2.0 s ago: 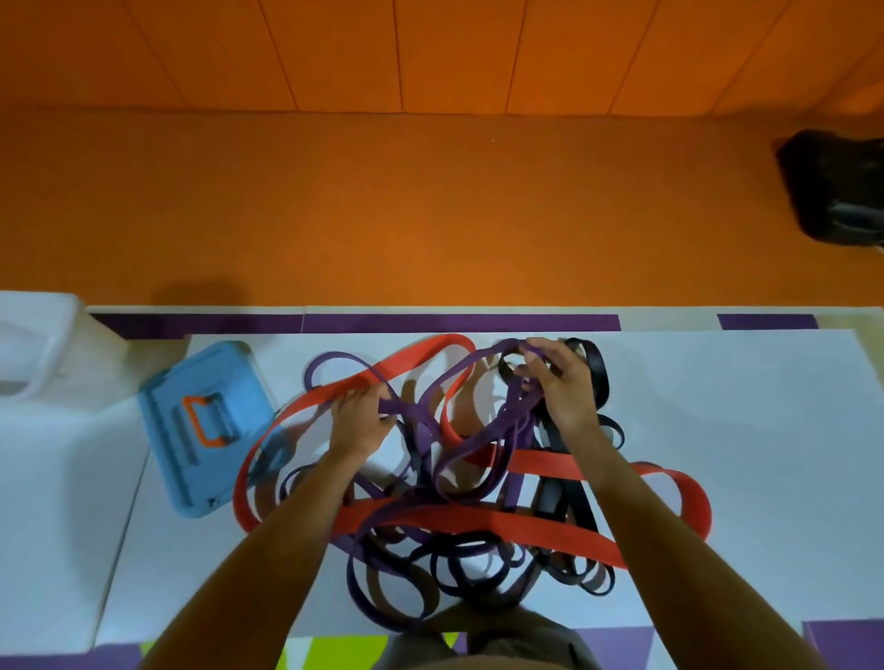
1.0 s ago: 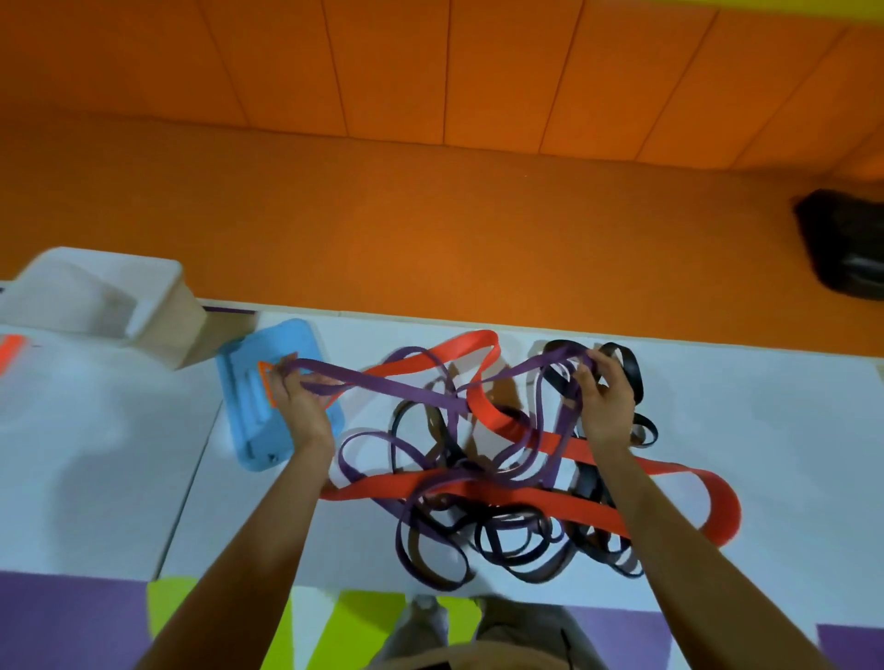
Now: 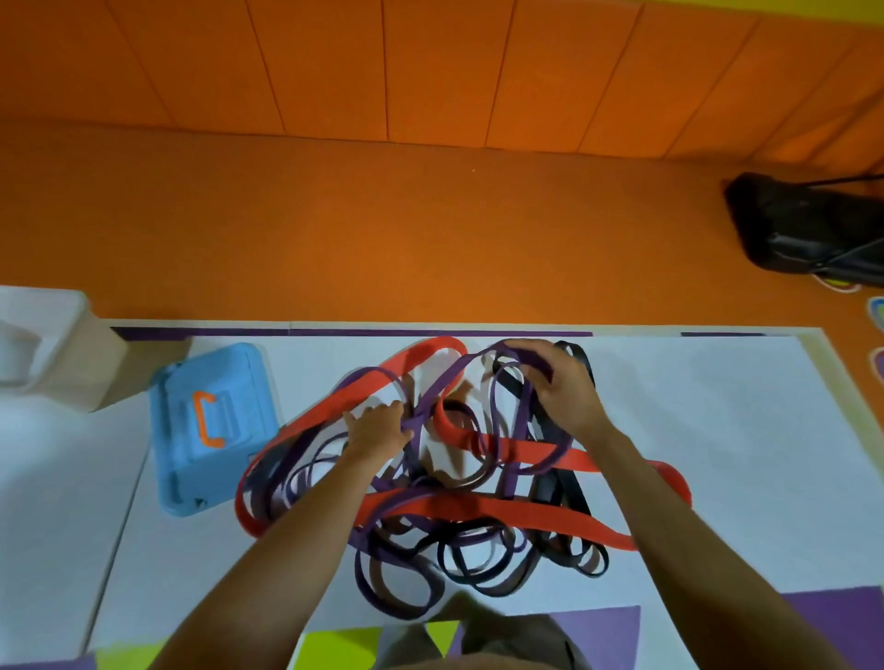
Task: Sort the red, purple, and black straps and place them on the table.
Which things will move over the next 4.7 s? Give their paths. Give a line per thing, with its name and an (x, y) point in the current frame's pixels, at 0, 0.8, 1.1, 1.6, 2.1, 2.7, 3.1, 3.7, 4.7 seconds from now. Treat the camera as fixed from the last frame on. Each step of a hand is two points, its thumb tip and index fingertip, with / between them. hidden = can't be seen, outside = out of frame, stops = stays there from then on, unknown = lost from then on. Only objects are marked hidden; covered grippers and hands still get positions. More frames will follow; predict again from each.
purple strap: (435, 435) (394, 435) (388, 450) (411, 441) (419, 416) (422, 424) (413, 433) (399, 440) (394, 431)
left hand: (408, 427)/(396, 417) (233, 425)/(240, 435) (262, 463)/(258, 450) (371, 417)/(369, 384) (402, 387)/(399, 376) (420, 384)/(411, 390) (406, 378)/(396, 384) (391, 354)/(384, 349) (360, 332)/(352, 321)
right hand: (530, 367)/(513, 344) (534, 352)/(509, 322) (507, 375)/(500, 351) (512, 366)/(503, 344) (491, 328)/(470, 306) (496, 366)/(484, 354) (435, 412)/(436, 400) (440, 429)/(433, 414) (423, 421)/(425, 423)

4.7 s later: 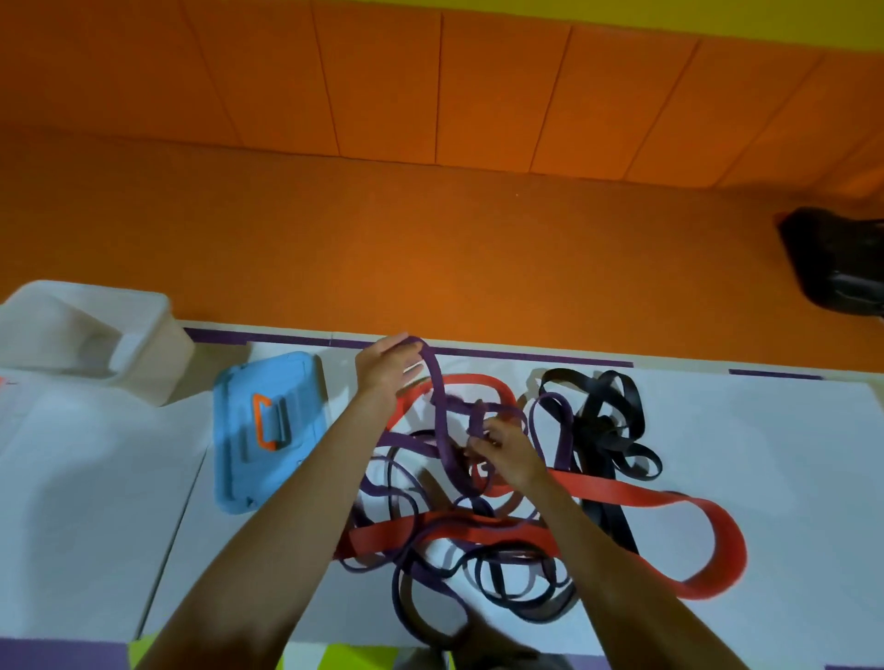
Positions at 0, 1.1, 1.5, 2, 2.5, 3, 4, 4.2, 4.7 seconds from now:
wide red strap: (532, 528) (532, 528) (532, 528) (528, 473) (496, 467) (502, 516) (477, 490) (499, 496) (491, 521)
purple strap: (445, 449) (471, 432) (461, 434) (464, 438) (455, 448) (439, 474) (431, 467) (433, 469) (452, 455)
left hand: (419, 349)/(410, 338) (375, 347)/(388, 345) (434, 403)/(423, 391) (423, 410)/(432, 400) (380, 332)/(392, 317) (395, 365)/(387, 379) (294, 441)/(287, 446) (300, 436)/(283, 464) (332, 440)/(306, 446)
right hand: (472, 442)/(474, 444) (573, 320)/(584, 325) (528, 324)/(539, 323) (549, 338)/(558, 345) (508, 356)/(519, 355) (462, 467)/(454, 465) (411, 547)/(404, 533) (436, 479)/(438, 472) (477, 476)/(486, 466)

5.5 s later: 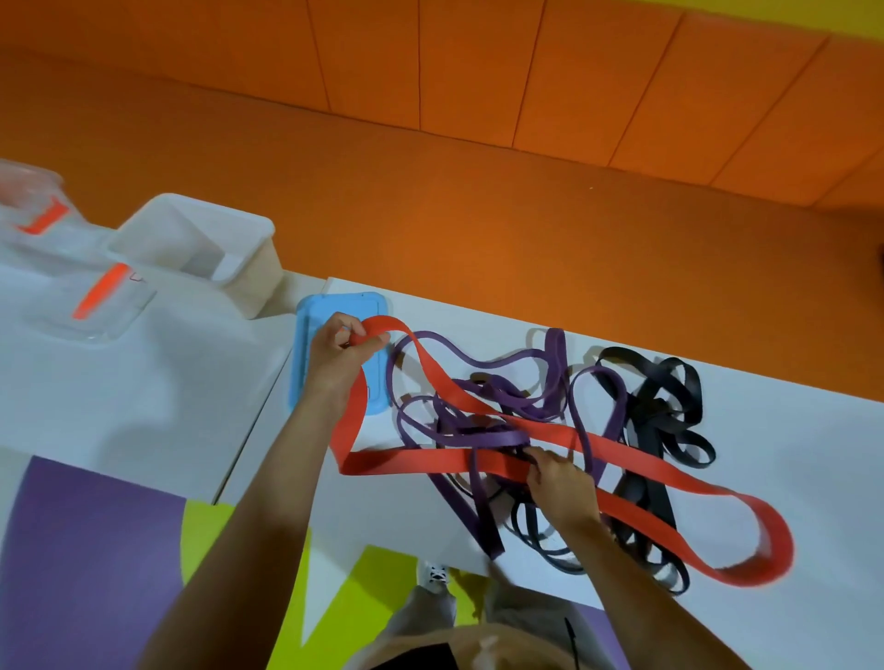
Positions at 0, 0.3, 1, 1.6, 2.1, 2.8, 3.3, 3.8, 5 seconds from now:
wide red strap: (552, 437) (562, 446) (614, 438) (684, 424) (625, 418) (485, 453) stops
purple strap: (490, 421) (496, 412) (507, 424) (507, 424) (507, 424) (489, 430) (498, 430) (503, 427) (513, 402)
left hand: (387, 336)/(360, 338) (384, 324)/(356, 334) (412, 293)/(407, 310) (432, 303)/(411, 313) (390, 342)/(375, 348) (451, 457)/(438, 457) (517, 510)/(511, 503) (561, 504)/(557, 498) (430, 343)/(424, 328)
right hand: (536, 464)/(527, 446) (524, 463)/(524, 435) (650, 488)/(655, 443) (680, 438)/(681, 431) (630, 468)/(612, 444) (587, 466)/(572, 457) (534, 486)/(532, 471) (590, 491)/(577, 485) (525, 487)/(535, 423)

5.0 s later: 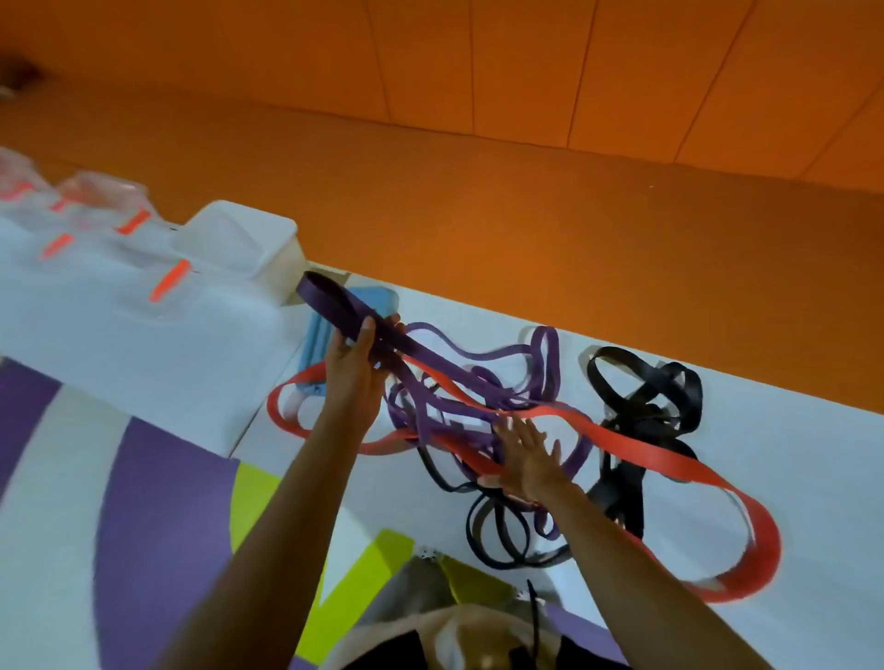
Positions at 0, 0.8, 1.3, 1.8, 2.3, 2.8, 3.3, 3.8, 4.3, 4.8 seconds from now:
wide red strap: (552, 428) (541, 427) (564, 436) (577, 443) (580, 432) (585, 456) (578, 447) (581, 463) (588, 451) (619, 454)
purple strap: (456, 387) (433, 371) (452, 374) (456, 383) (463, 392) (461, 393) (447, 385) (442, 384) (447, 400) (459, 411)
left hand: (373, 326)/(373, 313) (361, 312)/(354, 300) (351, 312)/(345, 304) (361, 317)/(356, 311) (347, 332)/(339, 321) (337, 343)/(335, 336) (345, 344)/(337, 337) (341, 345)/(338, 339) (344, 345)/(347, 340) (388, 402)/(404, 394)
right hand: (481, 473)/(504, 415) (500, 432)/(491, 408) (517, 467)/(540, 439) (536, 508)/(532, 486) (594, 437)/(603, 422) (597, 477)/(599, 429) (495, 429)/(495, 396) (481, 430)/(481, 404) (523, 408)/(517, 392) (588, 429)/(610, 396)

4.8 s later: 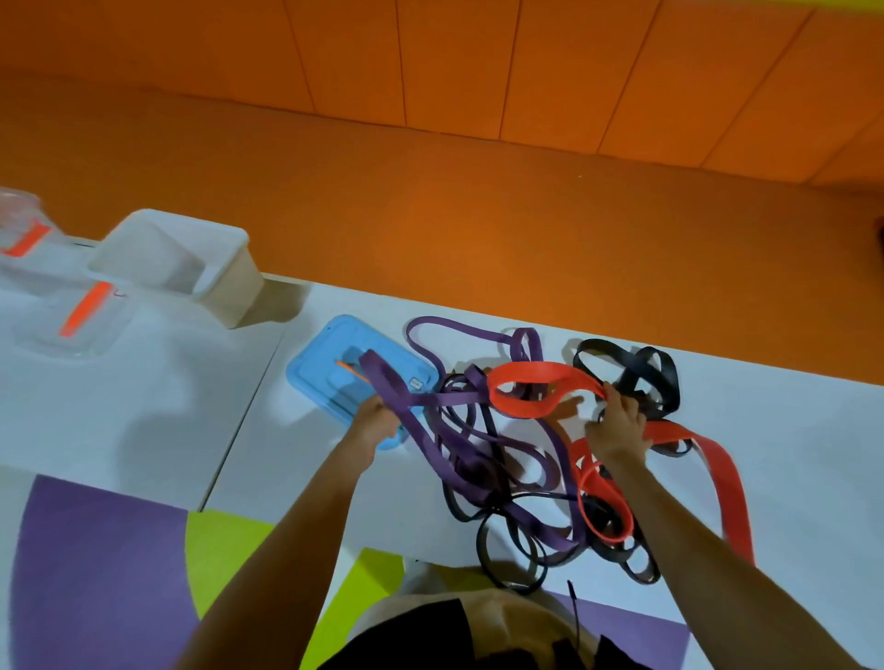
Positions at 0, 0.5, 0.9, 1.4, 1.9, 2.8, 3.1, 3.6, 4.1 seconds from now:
wide red strap: (622, 442) (610, 435) (610, 435) (610, 435) (610, 435) (606, 438) (617, 442) (613, 454) (588, 444)
blue lid with orange handle: (360, 377) (360, 377) (361, 376) (311, 352) (287, 344) stops
left hand: (390, 423)/(407, 412) (373, 374)/(371, 364) (377, 358)/(382, 365) (315, 356)/(312, 349) (293, 346)/(295, 332) (528, 380)/(521, 364) (587, 412)/(589, 407) (622, 490)/(632, 462) (608, 494)/(609, 499)
right hand: (593, 422)/(607, 387) (510, 400)/(515, 363) (443, 431)/(435, 398) (449, 427)/(437, 399) (441, 427)/(434, 394) (688, 516)/(748, 493) (695, 484)/(688, 482) (629, 426)/(604, 438) (579, 433)/(606, 440)

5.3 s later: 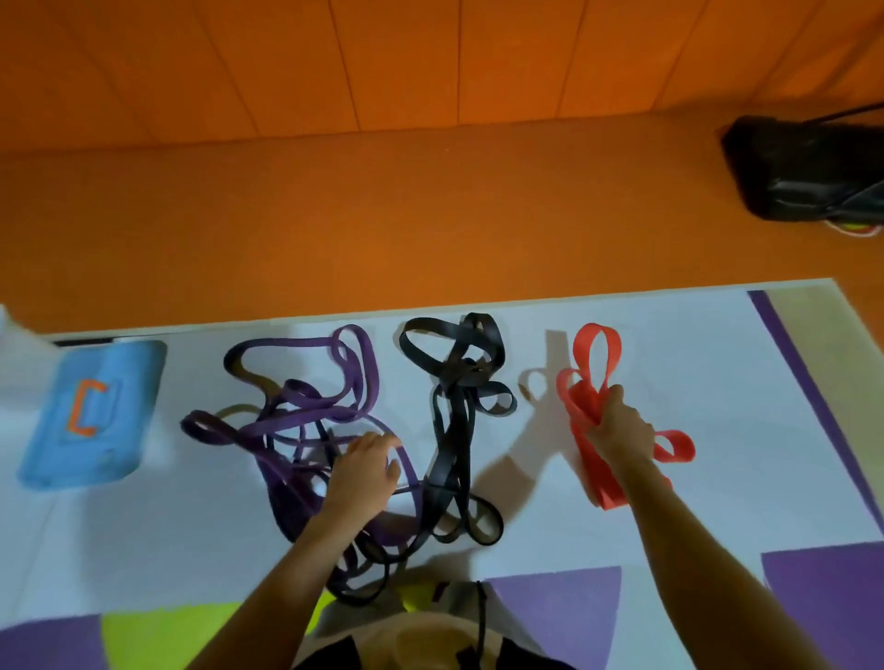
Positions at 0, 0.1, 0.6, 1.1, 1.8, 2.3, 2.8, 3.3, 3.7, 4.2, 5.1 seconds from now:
purple strap: (304, 421) (304, 421) (304, 421) (311, 425) (309, 434) (314, 430) (262, 418) (252, 439) (279, 428) (323, 429) (261, 423)
left hand: (394, 455)/(397, 438) (378, 462)/(380, 444) (343, 458)/(347, 439) (279, 460)/(283, 440) (225, 433)/(196, 461) (214, 421)/(223, 415) (47, 372)/(27, 367) (124, 375)/(179, 392) (251, 462)/(253, 429) (314, 462)/(313, 406) (174, 413)/(187, 391)
right hand: (582, 414)/(607, 409) (571, 436)/(594, 410) (557, 414)/(577, 386) (452, 434)/(456, 406) (311, 519)/(311, 483) (316, 498)/(326, 462) (337, 480)/(354, 457) (231, 372)/(237, 362) (251, 402)/(265, 393) (360, 442)/(371, 441) (327, 519)/(365, 456)

